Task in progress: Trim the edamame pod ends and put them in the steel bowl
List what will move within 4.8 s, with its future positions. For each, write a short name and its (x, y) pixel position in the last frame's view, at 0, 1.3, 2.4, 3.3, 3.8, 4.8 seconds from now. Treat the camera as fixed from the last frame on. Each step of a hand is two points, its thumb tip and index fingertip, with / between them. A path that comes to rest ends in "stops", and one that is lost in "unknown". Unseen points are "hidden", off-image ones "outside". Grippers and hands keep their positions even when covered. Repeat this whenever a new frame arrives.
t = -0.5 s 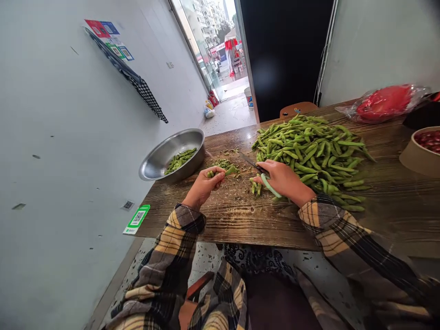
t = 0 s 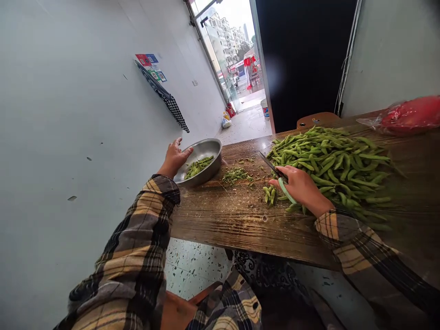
scissors with mint green handles: (278, 175) (281, 171) (269, 185) stops
green edamame pod: hidden (257, 186) (248, 180) stops
left hand: (192, 149)/(181, 138) (261, 189)/(265, 187) (259, 181)/(256, 182) (258, 183)/(260, 183) (256, 183)/(258, 182) (255, 179)/(254, 179)
right hand: (270, 181)/(272, 171) (272, 175)/(273, 164) (266, 195)/(262, 180) (267, 194)/(265, 183) (269, 195)/(267, 186) (265, 196)/(264, 180)

